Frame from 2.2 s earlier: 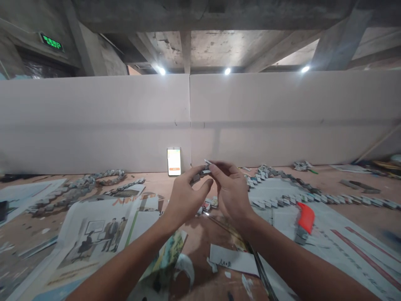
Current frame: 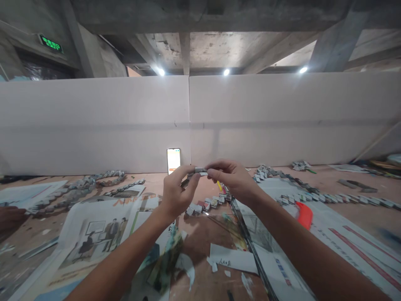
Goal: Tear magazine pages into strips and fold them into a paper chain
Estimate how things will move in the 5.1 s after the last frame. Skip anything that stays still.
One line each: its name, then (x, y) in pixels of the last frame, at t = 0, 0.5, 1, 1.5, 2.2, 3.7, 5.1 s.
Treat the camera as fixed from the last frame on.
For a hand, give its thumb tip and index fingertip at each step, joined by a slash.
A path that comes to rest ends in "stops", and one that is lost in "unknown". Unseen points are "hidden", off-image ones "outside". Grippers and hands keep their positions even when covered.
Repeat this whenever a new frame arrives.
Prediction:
long folded paper chain: (214, 201) (213, 202) (210, 203) (207, 204) (202, 204) (226, 266) (227, 256)
small folded paper link: (200, 171) (199, 172) (198, 169) (197, 175) (202, 180) (209, 227) (200, 236)
left hand: (197, 175)/(200, 172) (194, 175)/(199, 166) (199, 173)/(197, 160) (206, 180)/(204, 173) (203, 178)/(206, 186) (211, 233)/(207, 234) (206, 243)/(204, 226)
right hand: (208, 170)/(205, 170) (206, 173)/(202, 168) (206, 172)/(205, 169) (205, 176)/(203, 177) (205, 179)/(204, 179) (218, 236)/(215, 243) (218, 228)/(214, 212)

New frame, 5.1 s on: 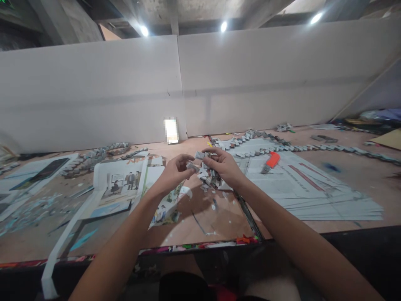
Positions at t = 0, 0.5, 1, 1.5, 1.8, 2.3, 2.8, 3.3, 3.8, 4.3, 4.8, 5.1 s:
long folded paper chain: (209, 174) (209, 172) (210, 171) (208, 174) (205, 175) (207, 176) (207, 175) (207, 175) (205, 177) (206, 176) (209, 180) (211, 183)
small folded paper link: (192, 167) (188, 163) (192, 161) (193, 160) (193, 161) (194, 162) (196, 158) (198, 160) (197, 160) (198, 160) (199, 166) (198, 168)
left hand: (196, 169)/(195, 162) (197, 166)/(196, 159) (195, 163)/(197, 157) (194, 160)/(194, 158) (199, 163)/(193, 158) (200, 166)/(197, 160) (196, 160)/(196, 156) (198, 163)/(197, 158) (197, 164)/(196, 158) (197, 165)/(199, 156) (202, 177)/(201, 159) (202, 176)/(201, 162)
right hand: (203, 158)/(202, 153) (207, 153)/(205, 154) (211, 151)/(209, 154) (208, 154)/(209, 157) (204, 159)/(210, 159) (206, 154)/(211, 159) (207, 154)/(213, 159) (207, 154)/(213, 159) (205, 156)/(211, 161) (206, 155)/(207, 156) (203, 164)/(204, 163) (203, 166)/(205, 165)

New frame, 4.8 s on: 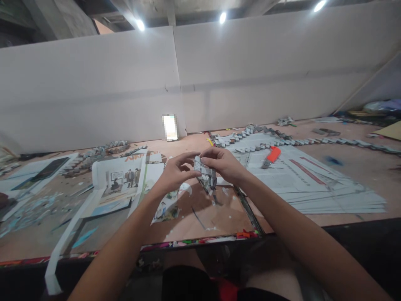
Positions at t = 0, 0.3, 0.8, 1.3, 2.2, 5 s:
long folded paper chain: (208, 176) (210, 178) (211, 179) (206, 175) (202, 182) (264, 93)
left hand: (201, 173)/(200, 155) (201, 172)/(200, 158) (199, 168)/(197, 152) (197, 162)/(197, 158) (198, 162)/(200, 161) (165, 119)/(162, 118)
right hand: (202, 160)/(203, 159) (202, 162)/(204, 161) (199, 164)/(200, 172) (201, 161)/(199, 157) (200, 162)/(197, 159) unknown

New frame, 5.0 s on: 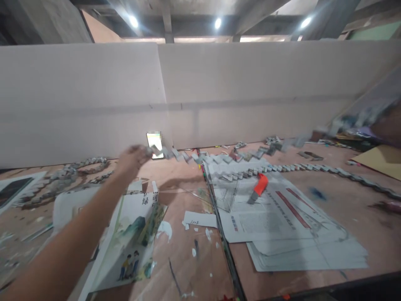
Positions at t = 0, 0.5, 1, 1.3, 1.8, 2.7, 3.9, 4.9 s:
long folded paper chain: (251, 156) (263, 175) (231, 172) (222, 171) (224, 170) (224, 170) (249, 173) (248, 174)
magazine page with green mountain illustration: (130, 238) (130, 238) (130, 238) (130, 238) (130, 238) (158, 167) (151, 168) (174, 223)
long white paper strip: hidden hidden hidden hidden hidden (143, 183) (135, 185) (155, 230)
left hand: (145, 148)/(142, 148) (176, 176)/(173, 179) (173, 179)/(172, 182) (145, 166)/(148, 161) (137, 183)/(138, 171) (146, 153)/(148, 152) (144, 166)/(145, 161) (164, 214)/(165, 199)

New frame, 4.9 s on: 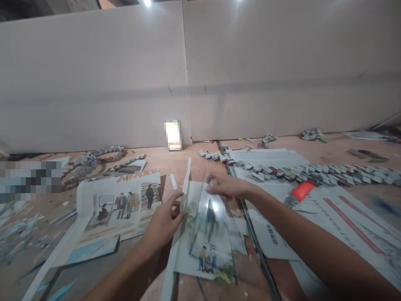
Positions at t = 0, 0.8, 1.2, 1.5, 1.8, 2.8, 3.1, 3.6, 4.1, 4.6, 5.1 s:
long white paper strip: (177, 230) (178, 221) stops
left hand: (186, 211)/(186, 195) (185, 214)/(191, 200) (184, 213)/(191, 199) (185, 213)/(191, 199) (190, 222)/(194, 219) (230, 279)/(216, 228) (230, 280)/(216, 227) unknown
right hand: (207, 188)/(210, 183) (200, 232)/(197, 196) (196, 231)/(195, 199) (195, 230)/(195, 200) (197, 226)/(195, 200) (202, 211)/(194, 200) stops

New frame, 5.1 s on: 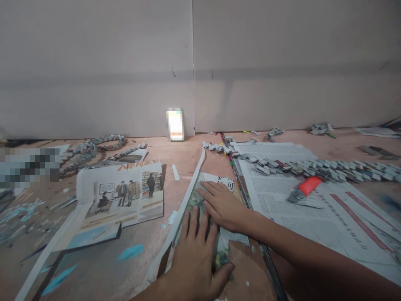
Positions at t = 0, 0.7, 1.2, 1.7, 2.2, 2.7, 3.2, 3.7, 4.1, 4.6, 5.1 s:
long white paper strip: (180, 212) (182, 210) (182, 209) (182, 207) (156, 200) (160, 191) (162, 218) (163, 253) (175, 221) (185, 191) hidden
right hand: (204, 203)/(196, 192) (193, 169)/(197, 171) (198, 174)/(203, 176) (192, 175)/(198, 177) (155, 211)/(164, 217) (169, 213)/(160, 215) unknown

